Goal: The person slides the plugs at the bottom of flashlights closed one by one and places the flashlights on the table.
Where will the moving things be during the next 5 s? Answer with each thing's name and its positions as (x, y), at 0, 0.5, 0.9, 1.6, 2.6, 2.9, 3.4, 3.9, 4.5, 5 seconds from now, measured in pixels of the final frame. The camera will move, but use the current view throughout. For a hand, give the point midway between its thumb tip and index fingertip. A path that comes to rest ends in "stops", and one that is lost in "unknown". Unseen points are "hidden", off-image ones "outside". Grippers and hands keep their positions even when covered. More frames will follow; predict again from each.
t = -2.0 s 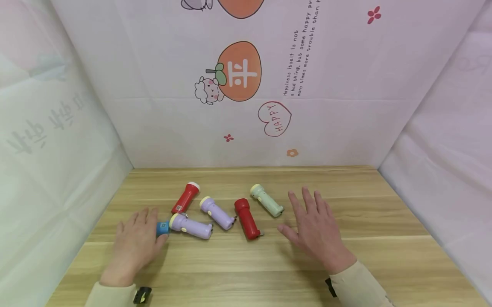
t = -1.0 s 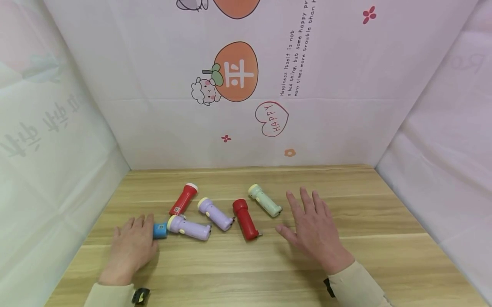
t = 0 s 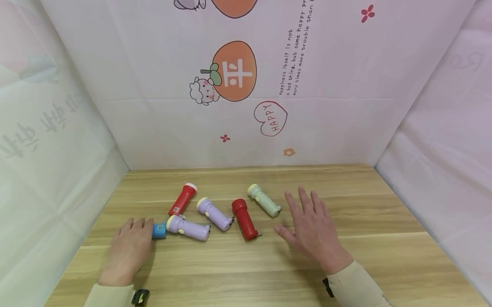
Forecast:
blue flashlight: (154, 231) (154, 232) (153, 231) (153, 233) (149, 235) (148, 233) (146, 231) (150, 228) (157, 225) (166, 224)
left hand: (155, 228) (154, 228) (154, 228) (153, 232) (149, 236) (147, 235) (146, 233) (150, 228) (158, 225) (171, 225)

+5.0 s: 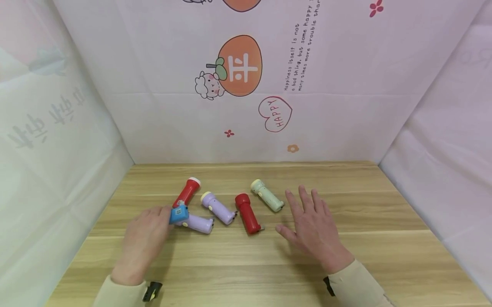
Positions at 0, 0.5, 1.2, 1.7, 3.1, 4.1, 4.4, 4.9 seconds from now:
blue flashlight: (171, 217) (182, 218) (195, 222) (203, 224) (218, 227) (226, 229) (228, 229) (231, 229)
left hand: (176, 218) (186, 221) (199, 225) (209, 227) (223, 228) (231, 230) (233, 230) (236, 229)
right hand: (288, 209) (287, 209) (286, 211) (285, 212) (280, 214) (272, 214) (270, 215) (265, 216)

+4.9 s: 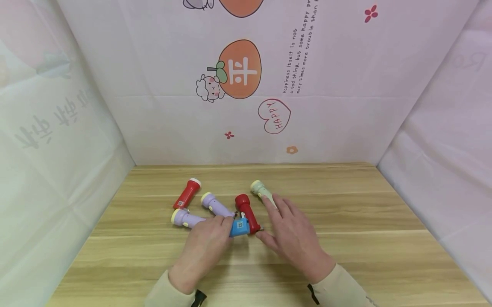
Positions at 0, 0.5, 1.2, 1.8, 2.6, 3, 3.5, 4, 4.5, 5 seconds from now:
right hand: (264, 215) (261, 217) (258, 218) (255, 220) (254, 224) (256, 226) stops

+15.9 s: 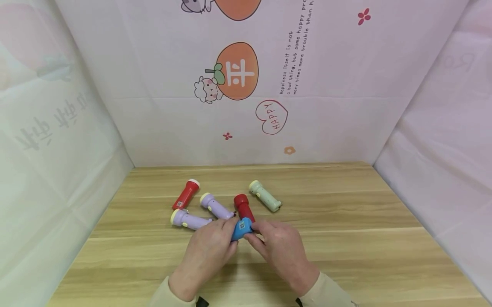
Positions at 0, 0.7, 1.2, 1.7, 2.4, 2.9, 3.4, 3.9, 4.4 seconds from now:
blue flashlight: (234, 233) (232, 231) (226, 229) (221, 227) (218, 225) (212, 223) (205, 221) (199, 218) (192, 214)
left hand: (242, 228) (240, 226) (236, 227) (233, 226) (229, 225) (228, 232) (226, 226) (217, 223) (207, 226)

